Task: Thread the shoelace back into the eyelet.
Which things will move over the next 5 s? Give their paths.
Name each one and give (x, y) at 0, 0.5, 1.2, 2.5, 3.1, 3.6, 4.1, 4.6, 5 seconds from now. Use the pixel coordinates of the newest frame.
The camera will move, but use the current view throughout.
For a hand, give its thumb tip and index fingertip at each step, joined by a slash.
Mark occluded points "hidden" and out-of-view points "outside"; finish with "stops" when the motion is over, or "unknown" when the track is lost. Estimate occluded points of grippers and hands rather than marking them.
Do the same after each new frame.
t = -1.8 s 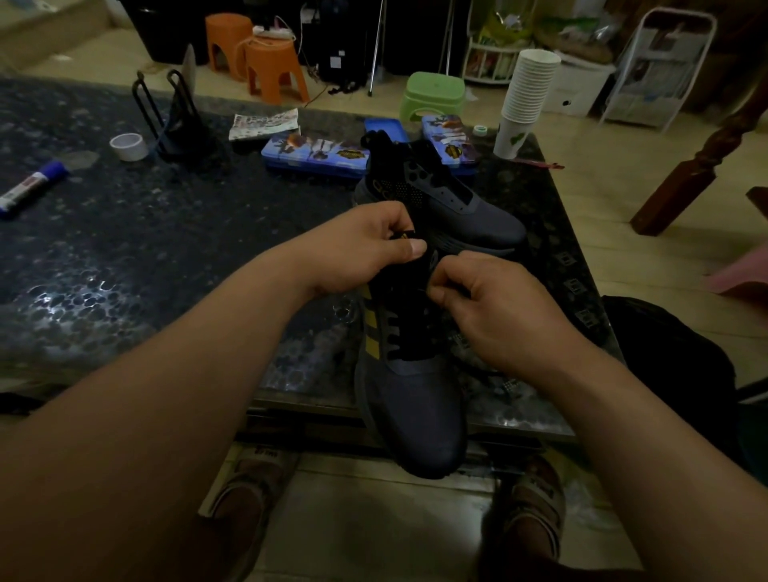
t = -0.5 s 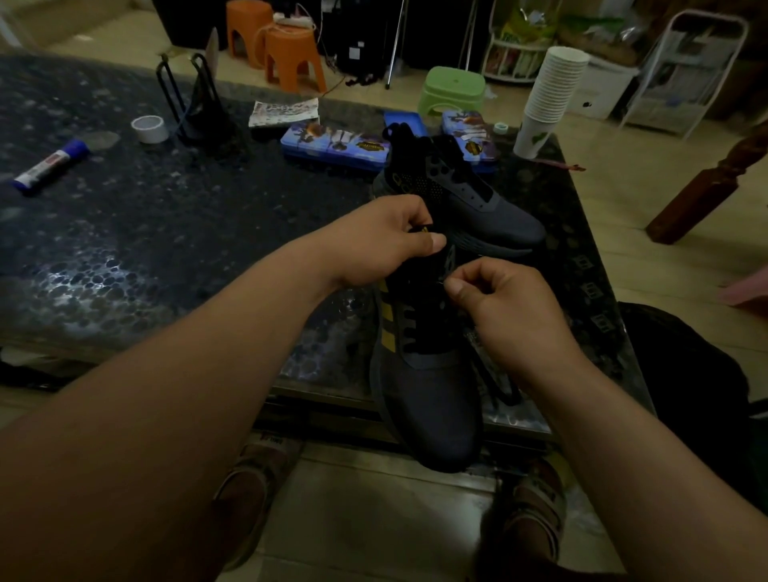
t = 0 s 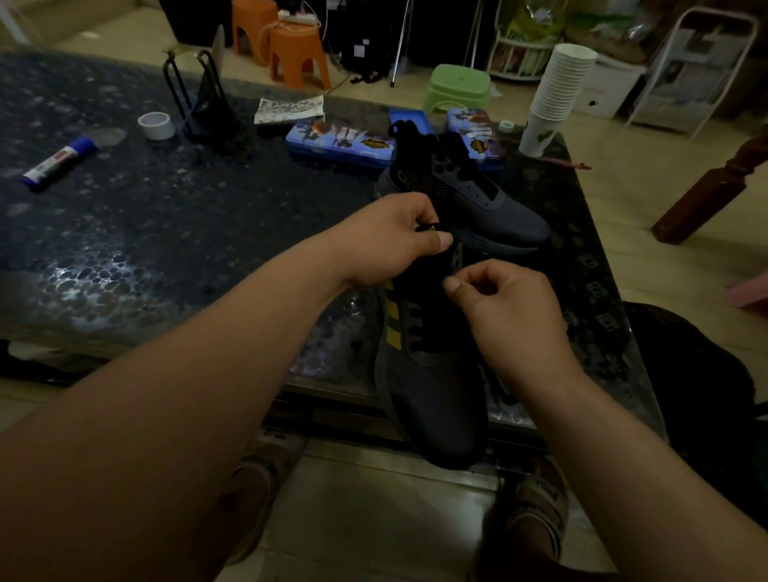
gray sneaker with yellow stripes: (432, 352) (431, 352) (437, 351) (445, 350) (413, 338) stops
black shoelace: (437, 306) (435, 306) (436, 308) (442, 306) (423, 299) (424, 295) (402, 272) (418, 289) (424, 288)
left hand: (447, 238)/(433, 238) (449, 235)/(430, 238) (426, 290)/(423, 285) (427, 289)/(432, 291) (394, 253)/(394, 259) (392, 276)/(370, 295) (223, 161)/(231, 189) (408, 195)/(408, 206) (390, 197)/(359, 216)
right hand: (451, 275)/(450, 287) (439, 276)/(431, 285) (442, 284)/(435, 291) (451, 279)/(439, 287) (467, 278)/(459, 281) (486, 270)/(493, 260) (416, 323)/(470, 289) (400, 213)/(396, 155) (467, 207)/(470, 238)

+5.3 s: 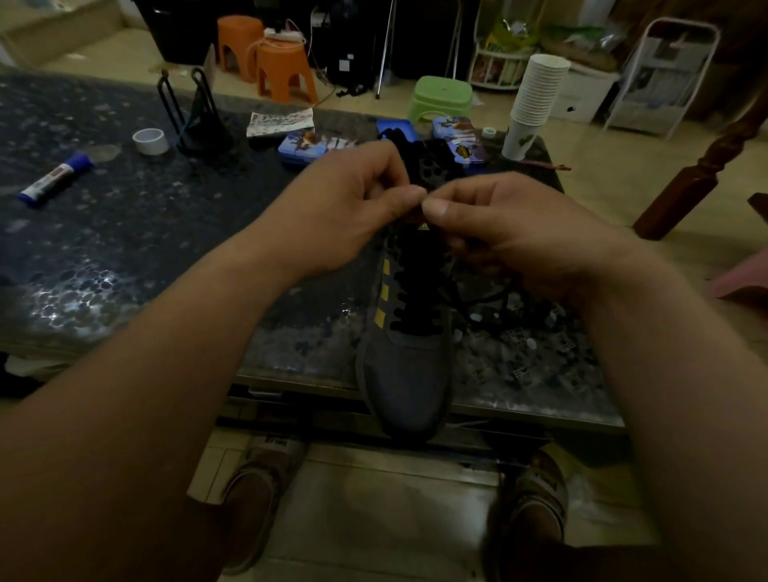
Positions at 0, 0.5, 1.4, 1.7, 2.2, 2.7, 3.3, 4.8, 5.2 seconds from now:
black shoelace: (421, 283) (422, 284) (422, 286) (417, 290) (412, 291) (411, 292) (419, 278) (422, 289) (431, 298)
left hand: (414, 195)/(396, 209) (415, 217)/(414, 220) (410, 247)/(386, 267) (384, 251)/(384, 267) (389, 249)/(386, 266) (387, 251)/(386, 268) (323, 210)/(322, 210) (381, 229)/(395, 209) (475, 222)/(492, 212)
right hand: (432, 210)/(417, 226) (426, 236)/(420, 246) (427, 233)/(426, 250) (410, 248)/(411, 258) (403, 246)/(405, 259) (403, 249)/(407, 257) (447, 207)/(440, 217) (462, 284)/(466, 288) (497, 204)/(498, 210)

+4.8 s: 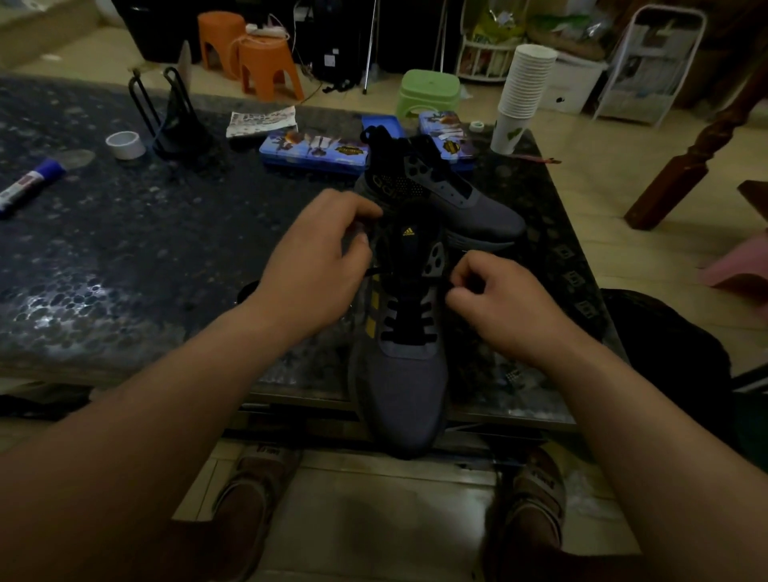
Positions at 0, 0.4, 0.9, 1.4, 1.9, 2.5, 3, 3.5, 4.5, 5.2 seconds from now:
gray sneaker with yellow stripes: (401, 340) (404, 341) (404, 341) (404, 341) (405, 339) (405, 342) (404, 340) (409, 338) (412, 320) (400, 343)
left hand: (363, 234)/(377, 212) (461, 225)/(479, 213) (455, 226)/(458, 205) (422, 236)/(421, 252) (416, 258)/(417, 265) (427, 259)/(428, 270) (425, 260)/(425, 270) (390, 213)/(394, 221) (551, 388)/(571, 335) (372, 253)/(376, 264)
right hand: (451, 288)/(455, 292) (484, 204)/(485, 211) (445, 236)/(441, 245) (443, 227)/(435, 234) (449, 254)/(445, 265) (444, 251)/(440, 261) (439, 271)/(440, 278) (569, 210)/(571, 215) (540, 206)/(515, 196) (404, 237)/(401, 241)

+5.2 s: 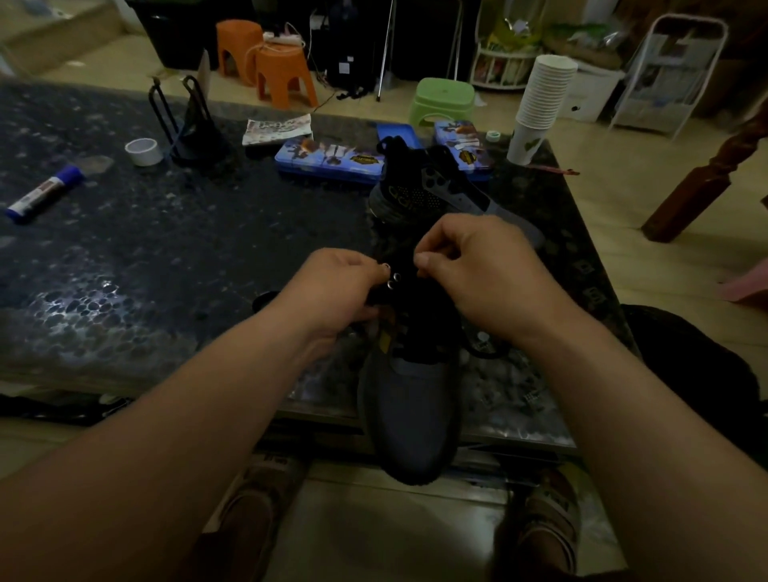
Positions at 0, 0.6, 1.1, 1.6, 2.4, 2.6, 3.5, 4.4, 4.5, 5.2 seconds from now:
black shoelace: (420, 316) (420, 317) (423, 313) (425, 304) (420, 328) (422, 296) (437, 309) (428, 308) (428, 309) (433, 322)
left hand: (387, 267)/(391, 279) (389, 266)/(400, 275) (374, 268)/(381, 270) (365, 277)/(352, 300) (402, 238)/(402, 249) (391, 197)/(425, 198) (471, 211)/(457, 241) (440, 219)/(452, 233) (437, 233)/(447, 241) (448, 270)/(451, 281)
right hand: (421, 253)/(418, 256) (407, 266)/(409, 269) (414, 256)/(410, 245) (461, 217)/(455, 204) (402, 276)/(403, 255) (433, 218)/(419, 229) (527, 178)/(480, 195) (504, 189)/(470, 228) (453, 231)/(465, 264) (474, 268)/(462, 267)

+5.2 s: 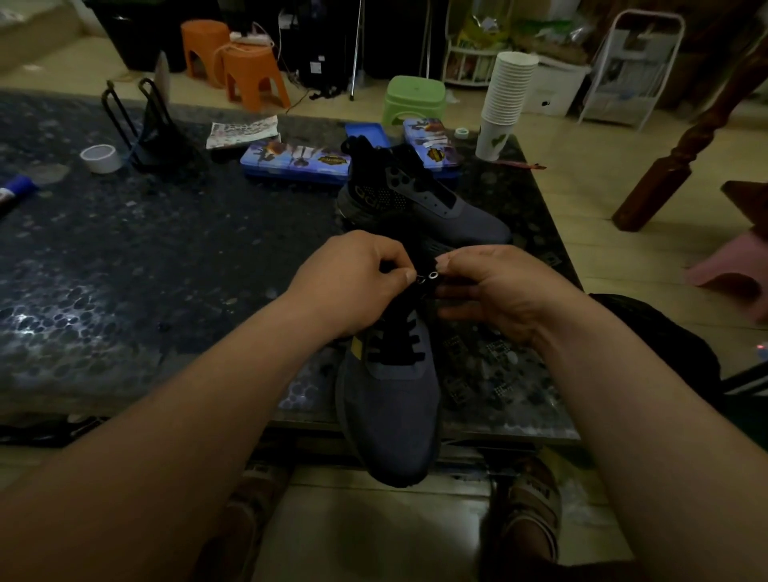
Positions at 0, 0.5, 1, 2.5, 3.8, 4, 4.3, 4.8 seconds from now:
gray sneaker with yellow stripes: (390, 364) (389, 365) (391, 362) (392, 361) (373, 390) stops
black shoelace: (400, 322) (397, 323) (401, 319) (404, 308) (466, 355) (456, 346) (415, 318) (409, 319)
left hand: (412, 269)/(415, 280) (410, 272)/(410, 281) (410, 268)/(414, 279) (384, 273)/(395, 244) (449, 298)/(455, 276) (434, 291)/(436, 279) (401, 271)/(398, 290) (413, 279)/(414, 282)
right hand: (438, 266)/(428, 265) (435, 265)/(426, 265) (425, 274)/(431, 287) (577, 255)/(596, 275) (455, 195)/(427, 212) (456, 194)/(432, 214) (426, 217)/(412, 223) (424, 204)/(404, 224)

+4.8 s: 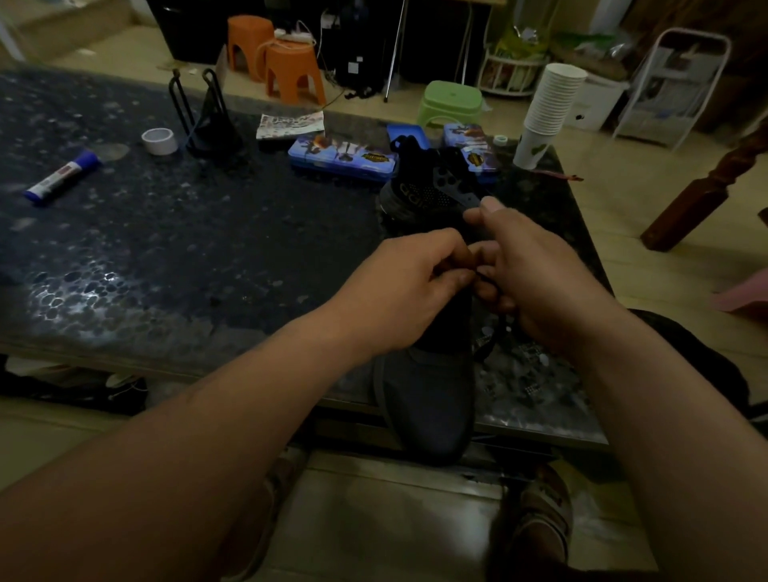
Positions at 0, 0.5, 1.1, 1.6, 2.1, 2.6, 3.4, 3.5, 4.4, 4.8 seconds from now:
gray sneaker with yellow stripes: (430, 358) (430, 358) (427, 343) (422, 345) (428, 346) (424, 339) (430, 344) stops
black shoelace: (457, 310) (441, 300) (437, 301) (431, 303) (431, 289) (422, 290) (433, 301) (434, 300) (439, 296) (446, 294)
left hand: (465, 272)/(466, 275) (438, 253)/(403, 268) (400, 268)/(403, 266) (402, 263)/(405, 265) (339, 237)/(338, 232) (350, 251)/(340, 254) (405, 289)/(400, 280) (400, 283)/(391, 284) (444, 237)/(414, 273) (458, 207)/(436, 249)
right hand: (484, 201)/(458, 221) (457, 229)/(453, 242) (428, 236)/(429, 251) (412, 244)/(417, 258) (463, 202)/(454, 203) (451, 258)/(448, 267) (456, 290)/(459, 296) (459, 289)/(462, 296) (566, 199)/(515, 225) (467, 235)/(446, 250)

